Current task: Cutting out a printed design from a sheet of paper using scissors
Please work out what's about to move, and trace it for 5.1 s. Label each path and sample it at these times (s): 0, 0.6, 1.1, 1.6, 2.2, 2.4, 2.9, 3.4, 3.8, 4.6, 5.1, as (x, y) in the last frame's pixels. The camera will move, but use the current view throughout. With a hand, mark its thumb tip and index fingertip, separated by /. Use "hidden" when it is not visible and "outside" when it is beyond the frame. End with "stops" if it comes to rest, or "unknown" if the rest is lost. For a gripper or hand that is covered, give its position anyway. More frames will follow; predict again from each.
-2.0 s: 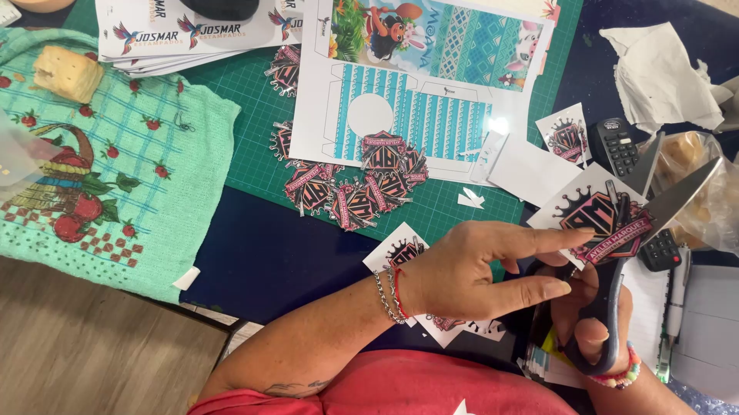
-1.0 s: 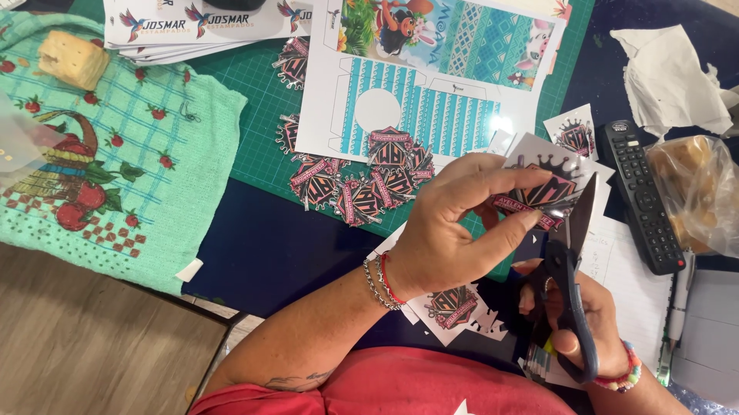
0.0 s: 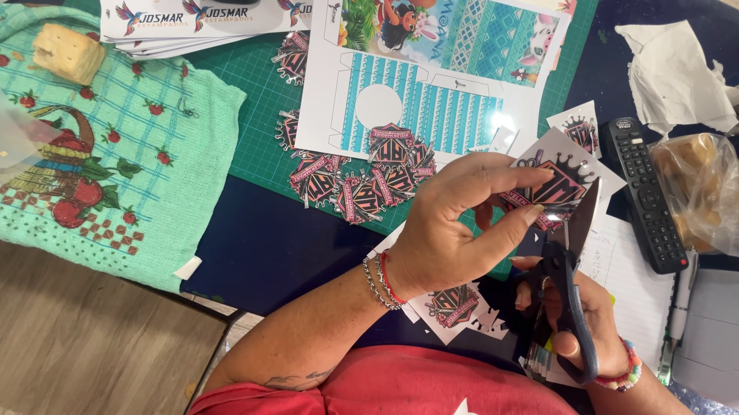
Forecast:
large dark-handled scissors: (561, 258) (564, 259) (570, 258) (592, 258) (586, 253) (581, 253) (567, 256) (565, 256) (566, 258) (557, 260) (573, 260)
paper piece with pink and black crown logo: (553, 182) (557, 183) (560, 187) (572, 205) (569, 196) (568, 187) (553, 178) (556, 185) (556, 185) (553, 188) (558, 195)
left hand: (534, 208)/(543, 178) (538, 211)/(543, 179) (546, 217)/(548, 194) (551, 240)/(568, 208) (542, 219)/(553, 203) (530, 205)/(544, 189) (530, 206)/(541, 171) (531, 212)/(546, 177) (531, 210)/(547, 175) (526, 203)/(544, 179) (535, 219)/(552, 186)
right hand: (571, 344)/(517, 266) (572, 341)/(522, 268) (571, 340)/(525, 268) (583, 340)/(546, 260) (581, 340)/(538, 263) (576, 339)/(533, 263) (566, 338)/(524, 269) (574, 342)/(520, 267) (576, 344)/(522, 270) (572, 348)/(515, 271) (579, 347)/(525, 271)

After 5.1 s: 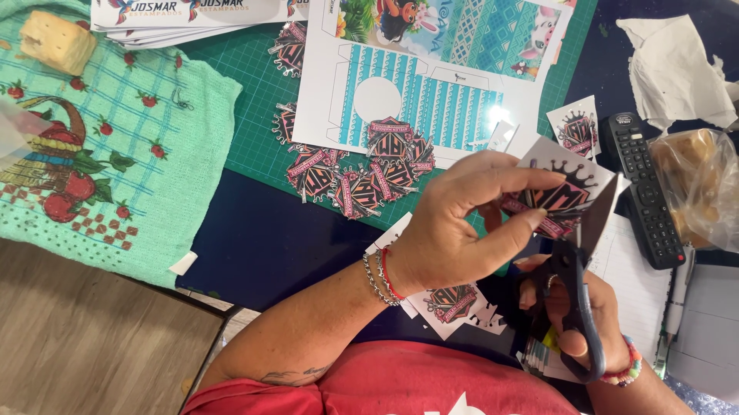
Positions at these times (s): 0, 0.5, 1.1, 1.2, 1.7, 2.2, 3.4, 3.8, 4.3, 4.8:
large dark-handled scissors: (573, 256) (598, 258) (611, 258) (612, 259) (602, 255) (585, 251) (569, 254) (567, 253) (581, 254) (585, 252)
paper piece with pink and black crown logo: (560, 190) (583, 207) (599, 213) (600, 214) (587, 202) (566, 192) (558, 178) (561, 181) (569, 187) (579, 189)
left hand: (536, 214)/(555, 181) (553, 231)/(572, 205) (564, 257)/(587, 220) (565, 257)/(585, 222) (543, 230)/(577, 202) (555, 232)/(559, 189) (525, 196)/(538, 166) (530, 199)/(544, 172) (547, 215)/(551, 185) (553, 222)/(555, 190)
right hand: (579, 343)/(524, 266) (590, 343)/(553, 264) (591, 335)/(551, 280) (592, 336)/(553, 275) (589, 333)/(556, 257) (577, 333)/(557, 284) (572, 338)/(527, 265) (574, 341)/(521, 257) (581, 341)/(528, 259) (587, 340)/(530, 258)

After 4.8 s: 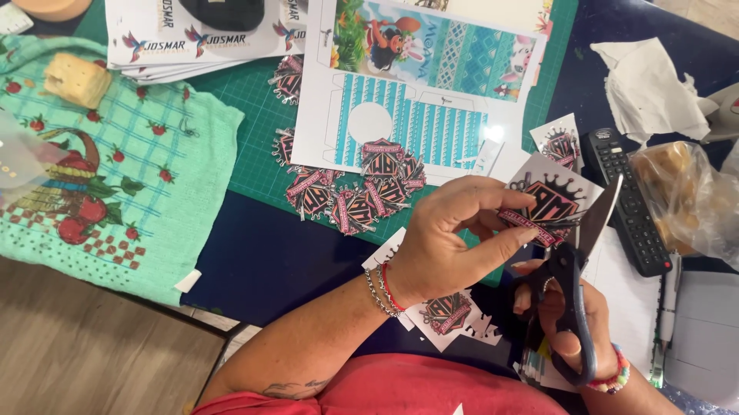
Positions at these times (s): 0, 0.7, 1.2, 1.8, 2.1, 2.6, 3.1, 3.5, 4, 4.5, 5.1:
large dark-handled scissors: (567, 262) (548, 267) (581, 274) (586, 277) (584, 276) (579, 266) (548, 264) (544, 265) stops
paper piece with pink and black crown logo: (551, 203) (537, 195) (562, 225) (569, 228) (570, 227) (553, 214) (510, 193) (507, 207) stops
left hand: (530, 233)/(529, 204) (507, 206)/(514, 188) (538, 247)/(546, 219) (546, 267)/(553, 227) (547, 269)/(554, 231) (526, 234)/(540, 216) (513, 211)/(514, 198) (520, 229)/(521, 207) (517, 228)/(527, 203) stops
right hand: (571, 345)/(518, 269) (560, 346)/(510, 278) (580, 345)/(533, 273) (578, 342)/(551, 279) (574, 339)/(547, 277) (561, 331)/(535, 278) (557, 346)/(504, 268) stops

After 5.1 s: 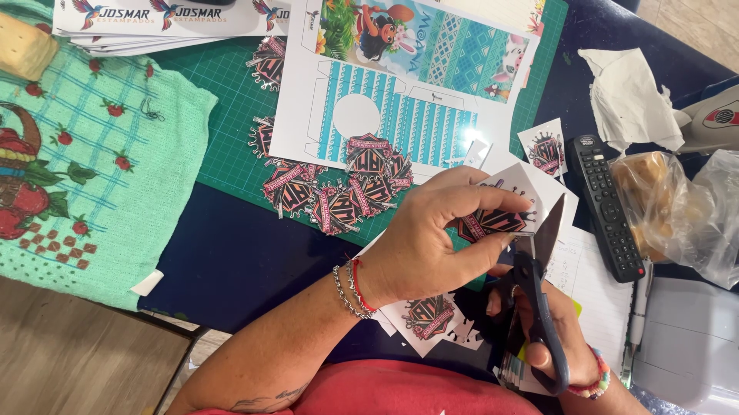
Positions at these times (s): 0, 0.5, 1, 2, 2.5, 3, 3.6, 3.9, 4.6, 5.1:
large dark-handled scissors: (528, 272) (529, 272) (529, 272) (529, 276) (521, 279) (514, 281) (518, 279) (518, 279) (536, 279) (545, 280)
paper piece with pink and black crown logo: (499, 211) (501, 211) (500, 211) (537, 194) (538, 196) (530, 198) (537, 204) (537, 203) (532, 214) (538, 223)
left hand: (511, 235)/(524, 207) (510, 235)/(527, 207) (510, 237)/(525, 208) (506, 217)/(510, 182) (496, 202)/(509, 181) (492, 199)/(509, 181) (498, 215)/(514, 189) (500, 213)/(512, 190) (514, 243)/(510, 165) (516, 236)/(510, 201)
right hand: (541, 355)/(490, 271) (541, 354)/(491, 270) (541, 353)/(491, 280) (544, 354)/(492, 288) (539, 359)/(495, 300) (533, 358)/(495, 302) (537, 360)/(491, 294) (534, 358)/(488, 293) (552, 366)/(487, 280) (554, 366)/(493, 272)

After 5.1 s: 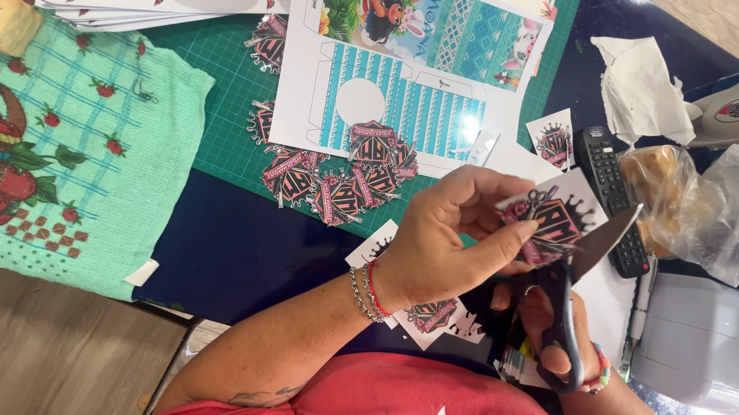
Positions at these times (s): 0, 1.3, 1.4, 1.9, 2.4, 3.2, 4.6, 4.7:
paper piece with pink and black crown logo: (554, 219) (556, 227) (557, 224) (546, 205) (537, 206) (530, 205) (541, 244) (547, 246)
left hand: (530, 233)/(525, 196) (535, 247)/(513, 202) (537, 244)/(516, 197) (536, 240)/(529, 197) (524, 233)/(536, 196) (517, 227)/(533, 195) (528, 231)/(510, 207) (531, 240)/(513, 209)
right hand: (566, 366)/(500, 268) (554, 349)/(519, 276) (553, 349)/(521, 269) (551, 352)/(518, 274) (565, 354)/(506, 272) (559, 347)/(516, 280) outside/(494, 345) outside/(499, 346)

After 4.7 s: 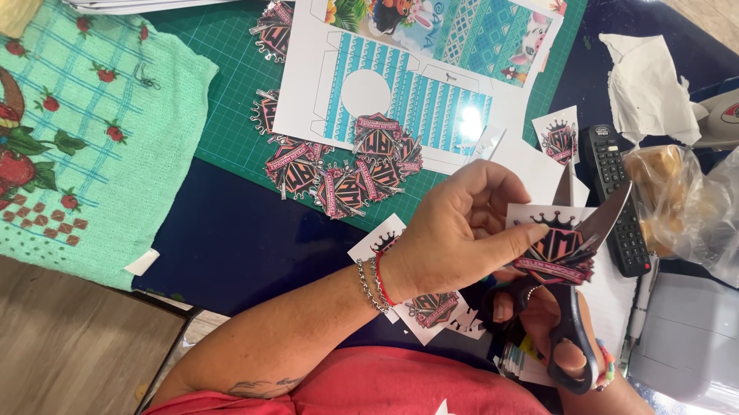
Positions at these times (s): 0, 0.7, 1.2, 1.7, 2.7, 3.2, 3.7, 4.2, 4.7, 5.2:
large dark-handled scissors: (566, 282) (562, 281) (563, 281) (564, 281) (564, 277) (568, 275) (566, 265) (554, 260) (547, 264) (533, 268)
paper piece with pink and black crown logo: (554, 243) (559, 243) (564, 243) (572, 249) (574, 246) (561, 240) (551, 215) (540, 199) (548, 185) (549, 182)
left hand: (539, 237)/(520, 206) (540, 240)/(533, 217) (542, 246)/(530, 222) (544, 249)/(533, 234) (542, 243)/(533, 224) (546, 252)/(535, 210) (530, 213)/(526, 168) (539, 214)/(542, 169) (531, 199)/(535, 169) (518, 185)/(526, 167)
right hand: outside/(501, 343) (556, 351)/(508, 270) (545, 345)/(526, 295) (545, 347)/(504, 292) (544, 340)/(521, 287) (549, 340)/(521, 302) (560, 339)/(513, 271) (553, 342)/(510, 274) (551, 348)/(503, 283) (541, 351)/(498, 289)

